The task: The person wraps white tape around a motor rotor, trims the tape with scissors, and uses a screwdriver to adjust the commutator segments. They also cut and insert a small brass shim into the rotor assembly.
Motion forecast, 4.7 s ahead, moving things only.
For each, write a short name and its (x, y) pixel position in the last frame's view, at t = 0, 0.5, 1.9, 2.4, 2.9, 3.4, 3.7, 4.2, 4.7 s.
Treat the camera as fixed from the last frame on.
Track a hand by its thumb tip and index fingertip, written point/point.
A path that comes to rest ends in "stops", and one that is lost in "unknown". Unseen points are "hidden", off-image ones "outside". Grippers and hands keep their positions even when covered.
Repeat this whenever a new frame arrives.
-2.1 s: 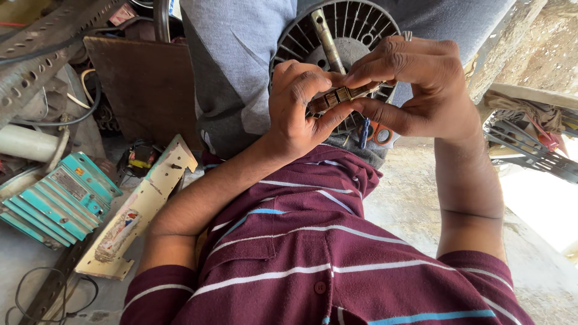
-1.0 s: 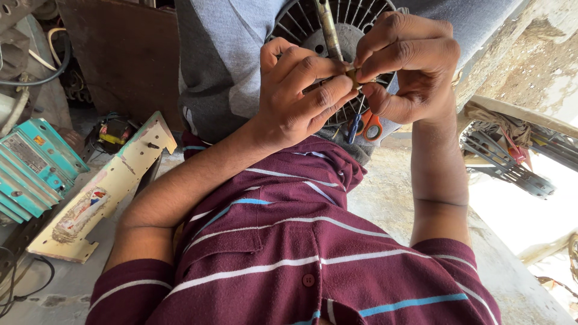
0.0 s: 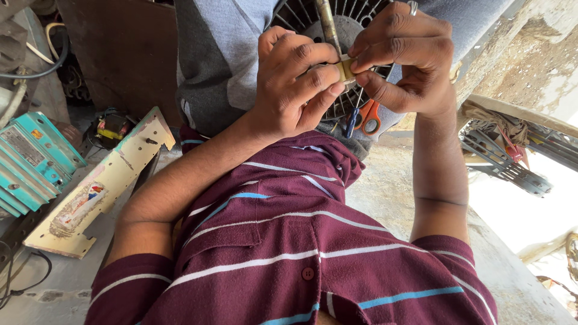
slotted metal motor rotor: (336, 76) (336, 77) (323, 71) (330, 70) (331, 68) (328, 67) (331, 69) (334, 70) (339, 74)
orange-handled scissors: (368, 115) (368, 115) (367, 116) (358, 122) (344, 115) (347, 112) (347, 112) (354, 111) (401, 102)
left hand: (346, 86)/(340, 76) (351, 89)/(337, 71) (341, 77)/(318, 45) (338, 84)/(332, 72) (332, 84)/(332, 68) (331, 83)/(331, 71) (332, 84)/(334, 71) (334, 86)/(336, 73) (346, 93)/(338, 52)
right hand: (355, 74)/(356, 65) (353, 81)/(354, 72) (361, 130)/(380, 103) (345, 140)/(366, 128) (338, 134)/(355, 116) (343, 136)/(363, 124) (342, 130)/(361, 123) (350, 128)/(370, 126) (375, 116)/(392, 110)

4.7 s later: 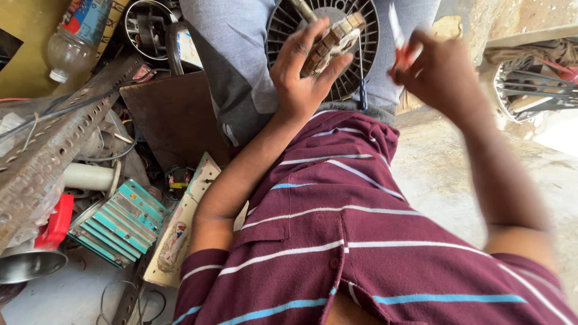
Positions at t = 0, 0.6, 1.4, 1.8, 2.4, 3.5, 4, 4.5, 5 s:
slotted metal motor rotor: (331, 43) (341, 38) (354, 24) (349, 25) (350, 25) (352, 30) stops
orange-handled scissors: (400, 47) (381, 89) stops
left hand: (345, 57)/(322, 26) (346, 53)/(333, 14) (368, 43)/outside (368, 29)/outside (361, 23)/outside (345, 27)/outside (360, 27)/(365, 18) (365, 34)/(364, 21) (359, 36)/(360, 30)
right hand: (387, 74)/(401, 62) (376, 48)/(384, 27) (366, 33)/(376, 13) (357, 32)/(370, 17) (362, 29)/(374, 15) (369, 35)/(371, 26) (368, 35)/(372, 24) (369, 34)/(371, 22) (369, 32)/(372, 28)

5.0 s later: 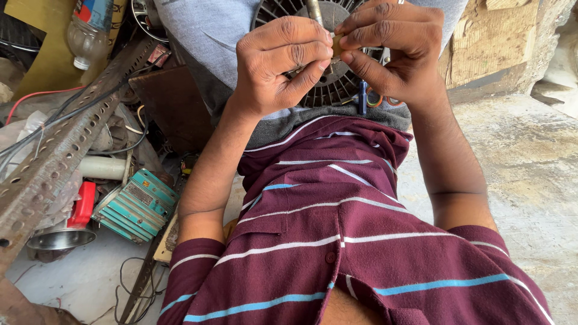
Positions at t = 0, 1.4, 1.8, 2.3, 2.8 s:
slotted metal motor rotor: (323, 54) (315, 53) (315, 55) (296, 55) (301, 48)
small brass-coloured shim: (337, 45) (329, 44) (329, 46) (321, 44) (311, 41)
right hand: (345, 51)/(346, 48) (335, 53)/(340, 48) (337, 49)/(340, 49) (332, 45)/(325, 45) (352, 39)/(324, 42)

